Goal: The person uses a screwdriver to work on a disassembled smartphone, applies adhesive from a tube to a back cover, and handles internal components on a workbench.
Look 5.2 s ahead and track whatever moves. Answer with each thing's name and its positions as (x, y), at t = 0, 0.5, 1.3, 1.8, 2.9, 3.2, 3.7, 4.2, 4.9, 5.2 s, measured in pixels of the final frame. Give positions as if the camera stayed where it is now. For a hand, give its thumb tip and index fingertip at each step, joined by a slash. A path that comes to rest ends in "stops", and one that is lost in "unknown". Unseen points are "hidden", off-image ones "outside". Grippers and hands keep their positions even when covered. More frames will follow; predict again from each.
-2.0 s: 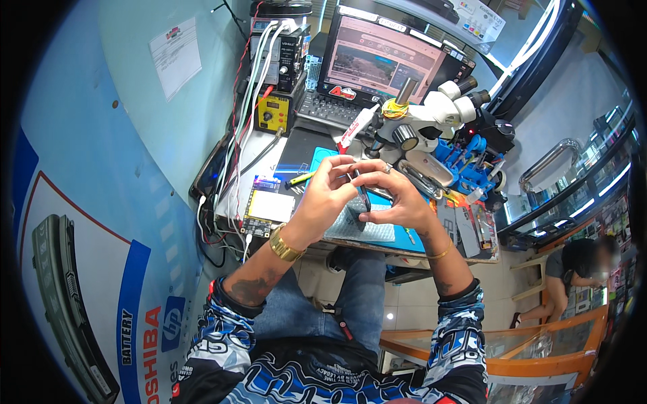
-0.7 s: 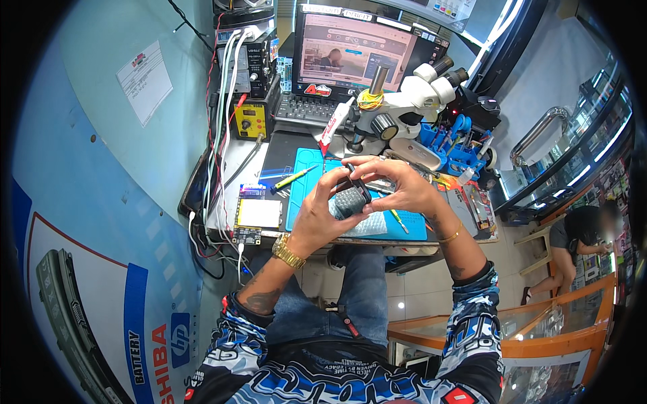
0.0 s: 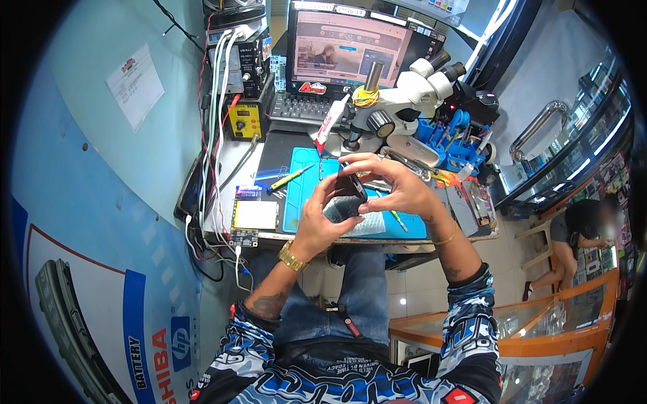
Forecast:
black smartphone with loose screen: (347, 195) (345, 195) (363, 180) (368, 197) (380, 197) (374, 194) (378, 195) (379, 196) hidden hidden
white and red adhesive tube: (330, 122) (328, 125) (460, 148) (339, 281) (344, 303) (343, 304) (343, 304) (337, 308) (415, 286) (393, 244)
small white tube cap: (347, 98) hidden hidden hidden hidden (399, 274) (410, 250) (420, 225) stops
left hand: (359, 219)/(338, 172) (359, 219)/(333, 174) (354, 209)/(344, 169) (353, 220)/(340, 195) (358, 215)/(350, 194) (357, 217)/(348, 191) (359, 214)/(350, 191) (362, 215)/(355, 192) (363, 209)/(362, 197) (361, 211)/(360, 201)
right hand: (361, 212)/(345, 171) (341, 115)/(332, 100) (463, 162)/(476, 137) (349, 288)/(343, 279) (360, 305)/(359, 302) (396, 276)/(398, 271) (415, 228)/(418, 225) (350, 309)/(350, 305) (395, 306)/(398, 285) (374, 261)/(384, 236)

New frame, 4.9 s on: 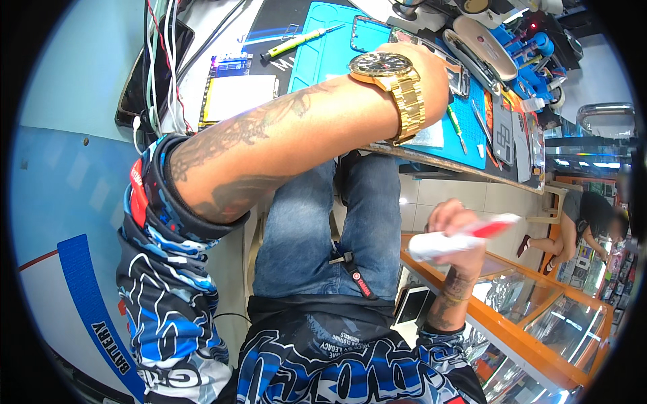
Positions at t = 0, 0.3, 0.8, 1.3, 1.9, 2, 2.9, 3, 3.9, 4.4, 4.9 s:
white and red adhesive tube: (462, 238) (452, 171) (454, 171) (454, 169) (456, 167) (455, 167) (453, 166) (453, 166) (457, 165) (457, 164) (476, 188)
left hand: (410, 102)/(410, 85) (406, 104)/(405, 90) (399, 111)/(403, 93) (398, 109)/(401, 92) (397, 109)/(400, 93) (397, 109)/(401, 93) (397, 109)/(401, 92) (397, 108)/(401, 92) stops
right hand: (429, 260)/(440, 229) (420, 192)/(441, 154) (401, 175)/(419, 152) (406, 165)/(434, 132) (403, 167)/(427, 137) (402, 167)/(425, 139) (403, 168)/(425, 141) (405, 167)/(424, 141) (409, 167)/(429, 140) (412, 165)/(431, 139) (452, 189)/(474, 162)

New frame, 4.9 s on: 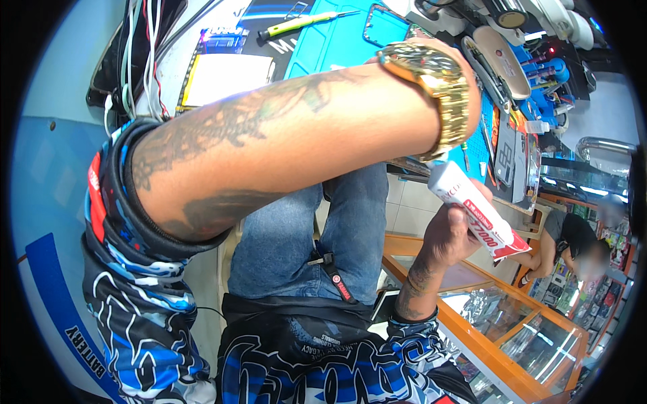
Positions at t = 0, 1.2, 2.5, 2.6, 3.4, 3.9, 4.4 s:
black smartphone with loose screen: hidden (432, 99) (432, 116) stops
white and red adhesive tube: (475, 211) (481, 152) (466, 169) (466, 169) (469, 170) stops
left hand: (410, 110)/(414, 91) (387, 120)/(412, 80) (379, 115)/(414, 87) (378, 115)/(413, 86) (375, 115)/(415, 83) stops
right hand: (451, 209)/(476, 184) (489, 164)/(484, 139) (441, 166)/(459, 150) (441, 165)/(459, 151) (444, 165)/(459, 150) (444, 164)/(459, 150) (451, 164)/(465, 151)

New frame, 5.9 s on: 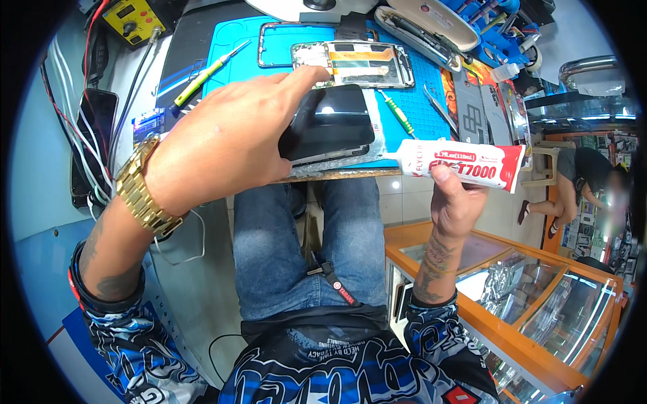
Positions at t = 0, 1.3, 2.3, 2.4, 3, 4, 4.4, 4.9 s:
white and red adhesive tube: (459, 164) (451, 163) (452, 158) (452, 158) (451, 162) (470, 169) (422, 192) (394, 204)
left hand: (276, 156)/(318, 76) (276, 153)/(328, 61) (276, 153)/(334, 57) (276, 152)/(334, 57) (278, 152)/(331, 58) (278, 156)/(327, 60) (284, 159)/(335, 66) (289, 152)/(337, 63)
right hand: (434, 170)/(456, 144) (421, 170)/(445, 142) (424, 163)/(445, 137) (424, 163)/(445, 137) (422, 166)/(440, 143) (455, 171)/(468, 151) (392, 214)/(400, 186) (359, 223)/(367, 207)

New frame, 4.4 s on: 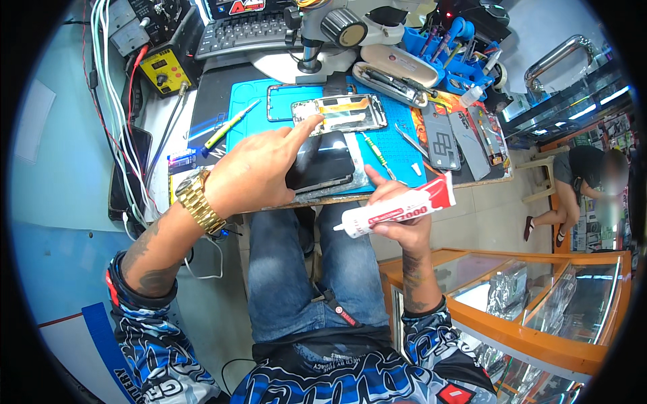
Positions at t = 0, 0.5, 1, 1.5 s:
black smartphone with loose screen: (319, 164) (320, 164) (328, 166) (330, 179)
white and red adhesive tube: (398, 209) (376, 223) (474, 199) (414, 102)
left hand: (284, 192)/(319, 116) (289, 187)/(320, 114) (292, 194)/(330, 125) (297, 197)/(344, 143)
right hand: (374, 230)/(379, 206) (349, 242)/(354, 226) (451, 194)/(458, 169) (424, 112)/(420, 92)

